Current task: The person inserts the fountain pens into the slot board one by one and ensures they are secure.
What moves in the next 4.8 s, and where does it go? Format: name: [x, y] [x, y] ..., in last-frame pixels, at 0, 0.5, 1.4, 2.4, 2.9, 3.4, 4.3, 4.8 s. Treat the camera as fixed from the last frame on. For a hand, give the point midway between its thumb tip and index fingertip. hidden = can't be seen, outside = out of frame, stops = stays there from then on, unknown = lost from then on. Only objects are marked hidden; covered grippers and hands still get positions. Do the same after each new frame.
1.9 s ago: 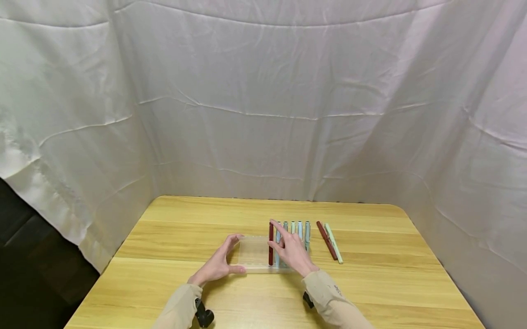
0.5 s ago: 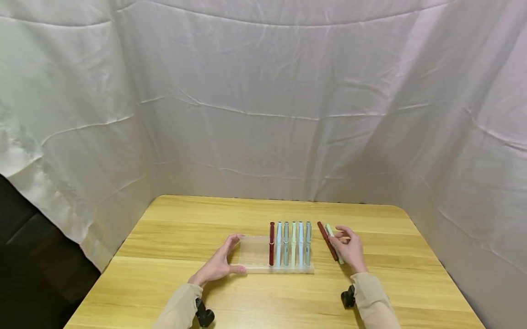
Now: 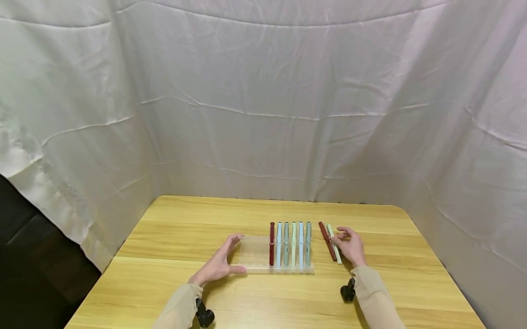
pale green fountain pen: [334, 244] [334, 252] [336, 256] [335, 255] [334, 254] [330, 251] [321, 244] [311, 240]
right hand: [336, 233] [335, 240] [332, 239] [333, 238] [334, 236] [331, 232] [324, 226] [315, 222]

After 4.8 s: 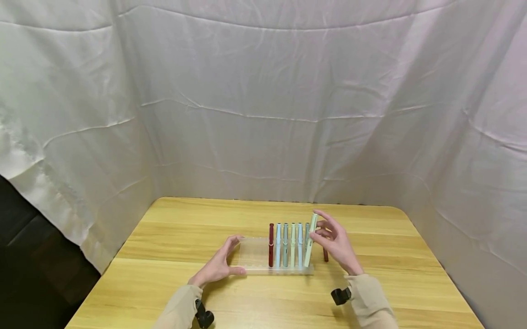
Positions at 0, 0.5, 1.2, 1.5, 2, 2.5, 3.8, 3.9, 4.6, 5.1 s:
pale green fountain pen: [310, 240] [301, 240] [290, 240] [285, 240] [278, 240] [272, 240] [265, 246] stops
right hand: [314, 223] [304, 223] [292, 222] [288, 223] [281, 224] [274, 225] [265, 233] stops

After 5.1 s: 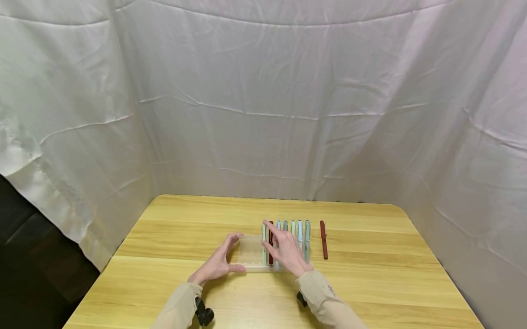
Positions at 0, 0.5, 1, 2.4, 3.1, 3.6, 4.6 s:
right hand: [264, 232] [264, 231] [263, 230] [288, 232] [319, 226] [328, 228] [327, 230]

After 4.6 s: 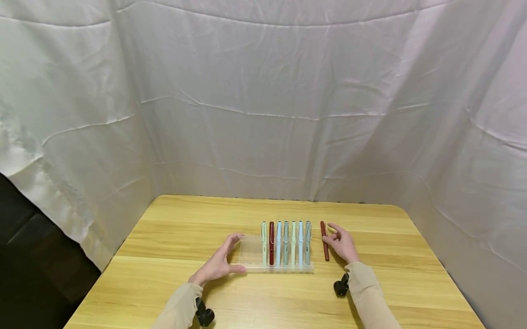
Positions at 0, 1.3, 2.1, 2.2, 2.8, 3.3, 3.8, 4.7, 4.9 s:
dark red fountain pen: [325, 241] [326, 259] [328, 254] [328, 254] [329, 251] [329, 246] [325, 243] [314, 235] [309, 234]
right hand: [328, 231] [327, 244] [329, 238] [330, 237] [328, 232] [327, 226] [327, 223] [321, 216] [315, 217]

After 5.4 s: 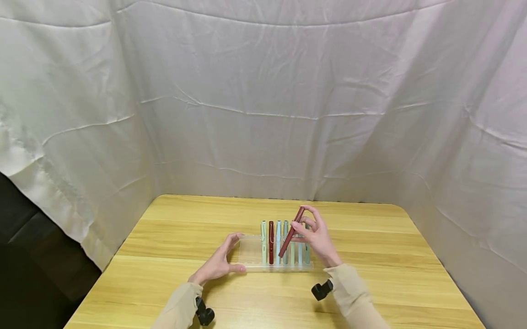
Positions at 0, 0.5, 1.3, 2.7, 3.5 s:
dark red fountain pen: [291, 232] [276, 234] [264, 238] [259, 244] [258, 243]
right hand: [298, 215] [281, 219] [266, 226] [259, 234] [258, 232]

